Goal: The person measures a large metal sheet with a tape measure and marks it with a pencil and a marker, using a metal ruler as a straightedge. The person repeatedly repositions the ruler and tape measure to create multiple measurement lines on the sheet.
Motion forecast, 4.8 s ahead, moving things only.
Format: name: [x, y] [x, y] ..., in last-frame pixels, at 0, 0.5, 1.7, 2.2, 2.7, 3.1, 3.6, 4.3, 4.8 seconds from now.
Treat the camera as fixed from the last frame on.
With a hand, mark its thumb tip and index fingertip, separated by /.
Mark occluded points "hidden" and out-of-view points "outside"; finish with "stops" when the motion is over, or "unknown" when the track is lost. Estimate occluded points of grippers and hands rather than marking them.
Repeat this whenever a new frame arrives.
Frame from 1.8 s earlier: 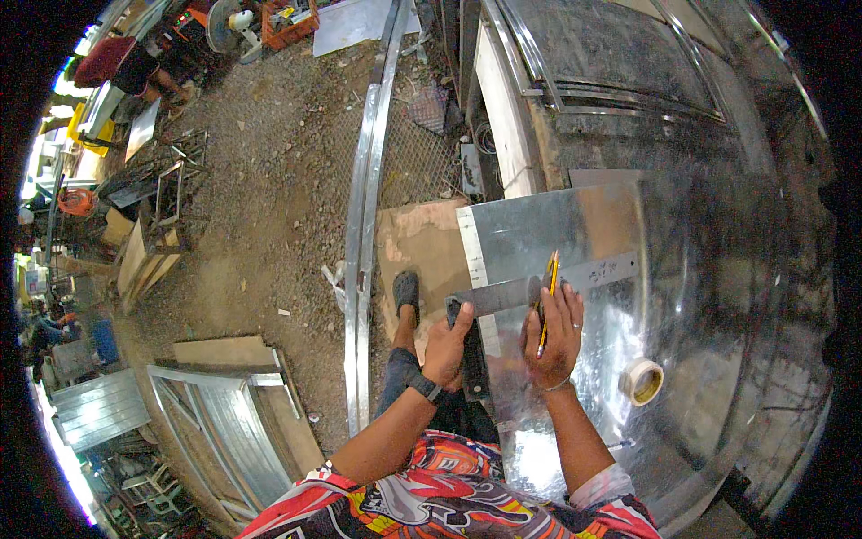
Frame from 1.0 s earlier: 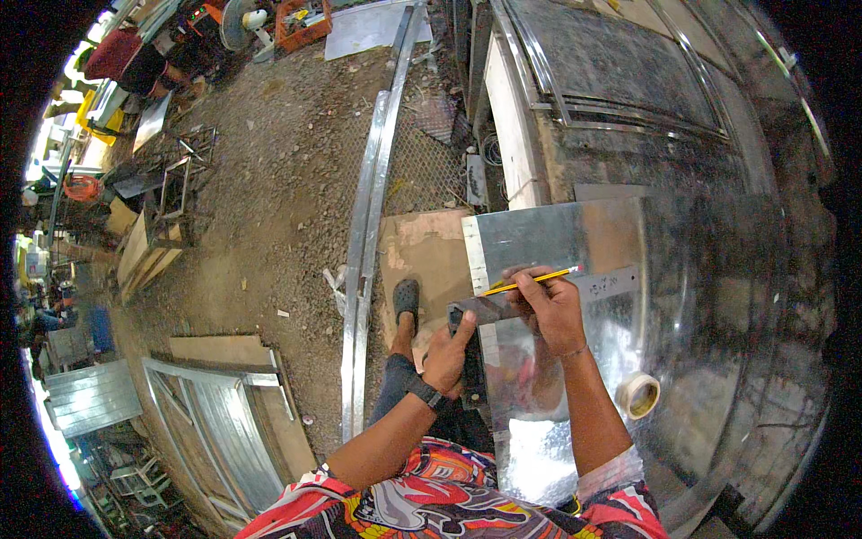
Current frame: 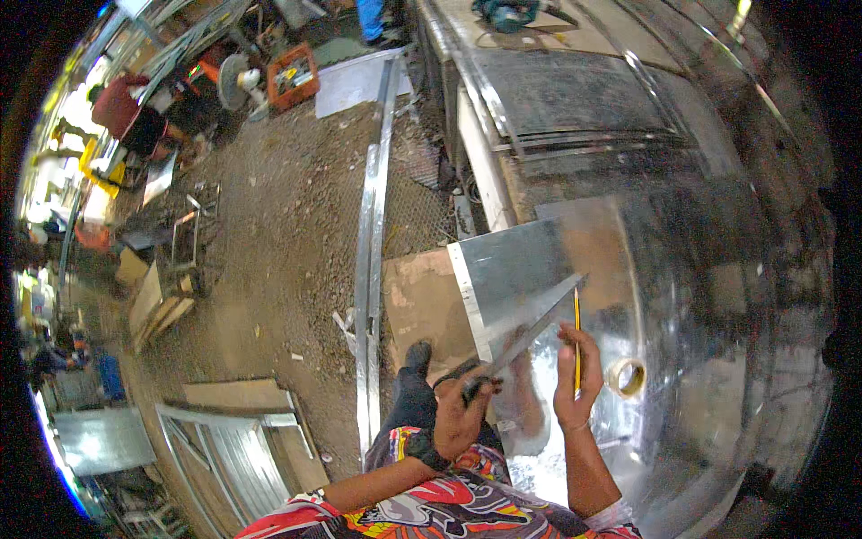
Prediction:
metal try square ruler with black handle: [523, 342] [570, 369] [609, 369] stops
yellow pencil: [578, 342] [597, 485] [400, 443] [435, 444] [456, 425] [433, 424] [338, 411] [344, 436] [346, 440]
white marker with black ends: hidden hidden hidden [575, 427] [506, 408] [496, 433] [531, 360] [520, 367] [522, 366]
left hand: [494, 386]/[489, 368] [508, 418]/[544, 409] [406, 414]/[418, 416] [452, 457]/[451, 440] [477, 446]/[479, 431] [437, 435]/[433, 442] [351, 412]/[358, 421] [357, 435]/[365, 443] [358, 439]/[366, 447]
right hand: [566, 348]/[570, 329] [579, 487]/[593, 479] [593, 434]/[604, 417] [574, 439]/[577, 432] [507, 423]/[499, 408] [492, 431]/[501, 433] [508, 351]/[518, 356] [501, 351]/[507, 363] [500, 351]/[508, 362]

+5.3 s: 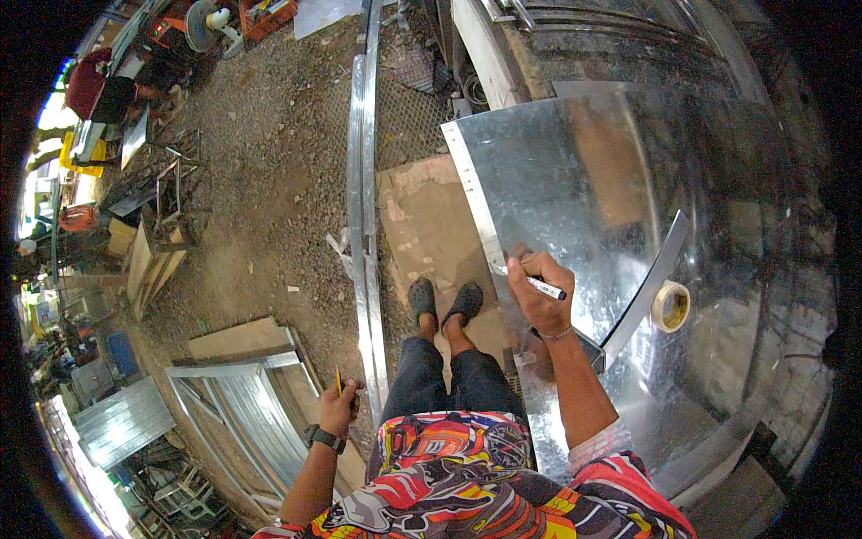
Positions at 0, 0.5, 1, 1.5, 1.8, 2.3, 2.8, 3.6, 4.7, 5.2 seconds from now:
yellow pencil: [338, 383] [339, 388] [339, 406] [344, 401] [346, 405] [346, 405] [342, 408] [332, 407] [323, 383] [413, 255]
white marker with black ends: [539, 284] [561, 254] [532, 206] [525, 213] [522, 212] [529, 221] [531, 222] [539, 255] [565, 235] [525, 306]
left hand: [352, 381]/[360, 388] [351, 385]/[356, 394] [350, 404]/[353, 413] [355, 400]/[355, 409] [356, 405]/[357, 413] [355, 403]/[358, 413] [351, 405]/[355, 415] [343, 407]/[347, 413] [339, 384]/[341, 388] [449, 289]/[460, 269]
right hand: [512, 263]/[522, 279] [531, 242]/[541, 242] [503, 188]/[514, 207] [496, 194]/[509, 209] [498, 194]/[509, 209] [502, 200]/[511, 217] [500, 204]/[511, 220] [512, 232]/[522, 248] [547, 215]/[549, 231] [565, 286]/[520, 289]

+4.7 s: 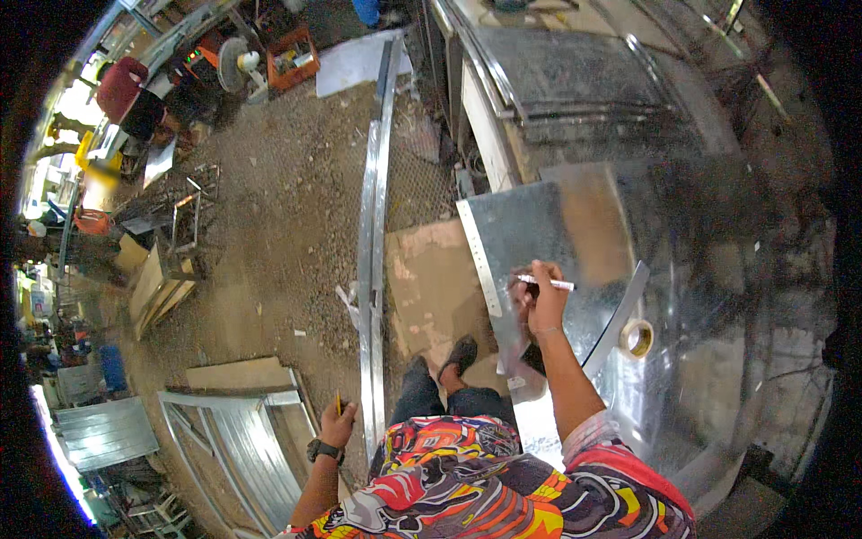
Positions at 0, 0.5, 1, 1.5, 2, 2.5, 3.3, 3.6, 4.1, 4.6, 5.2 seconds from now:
yellow pencil: [338, 404] [441, 288] [485, 333] [532, 400] [556, 433] [538, 446] [553, 411] [566, 449] [508, 443] [512, 411] [553, 355]
white marker with black ends: [547, 282] [516, 326] [532, 390] [555, 406] [560, 450] [557, 452] [553, 455] [566, 472] [540, 442] [547, 410] [550, 365]
black and yellow tape measure: hidden [598, 451] [598, 451] [598, 451] [598, 451] [598, 451] [598, 451] [598, 451] [598, 451] [588, 451] [598, 383]
left hand: [353, 405]/[354, 410] [465, 312]/[471, 300] [495, 366]/[503, 355] [545, 418]/[551, 404] [557, 453]/[559, 445] [541, 476]/[538, 458] [554, 444]/[546, 427] [563, 472]/[558, 458] [523, 445]/[514, 450] [524, 420]/[509, 421] [531, 372]/[536, 344]
right hand: [533, 266]/[534, 278] [543, 311]/[512, 315] [554, 379]/[527, 373] [586, 401]/[563, 391] [580, 442]/[553, 408] [557, 464]/[547, 424] [563, 453]/[550, 446] [576, 476]/[568, 465] [564, 469]/[604, 459] [589, 442]/[597, 427] [592, 378]/[628, 365]

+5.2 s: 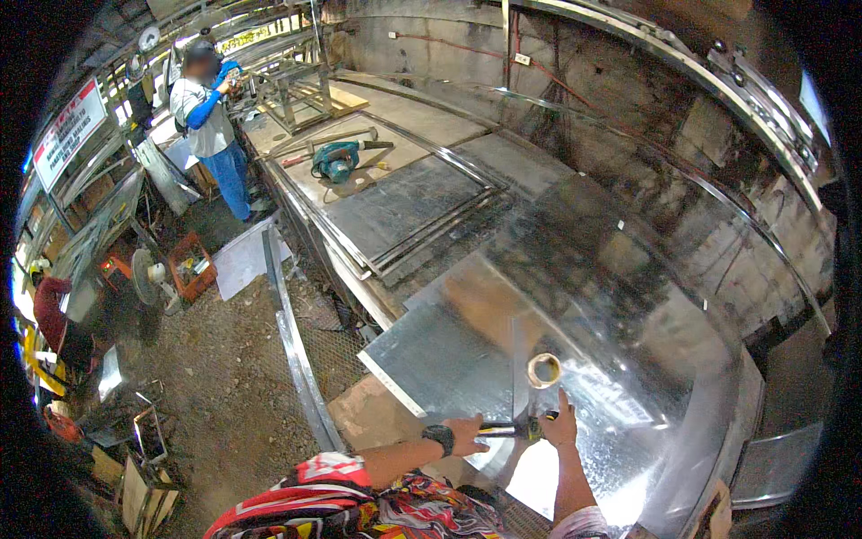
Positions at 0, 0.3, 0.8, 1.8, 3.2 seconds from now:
metal try square ruler with black handle: [520, 388] [513, 382] [490, 313] [374, 209] [361, 207]
yellow pencil: [493, 424] [477, 388] [443, 307] [352, 233] hidden
white marker with black ends: [496, 433] [490, 439] [457, 320] [355, 243] hidden
roll of masking tape: [544, 371] [537, 369] [525, 358] [388, 236] [376, 231]
black and yellow tape measure: [547, 420] [541, 405] [530, 387] [386, 248] [365, 248]
left hand: [484, 446]/[476, 425] [476, 440]/[477, 422] [436, 329]/[441, 314] [343, 244]/[356, 231] [344, 245]/[345, 236]
right hand: [540, 420]/[562, 391] [537, 410]/[549, 384] [517, 383]/[527, 378] [376, 243]/[391, 243] [436, 451]/[444, 458]

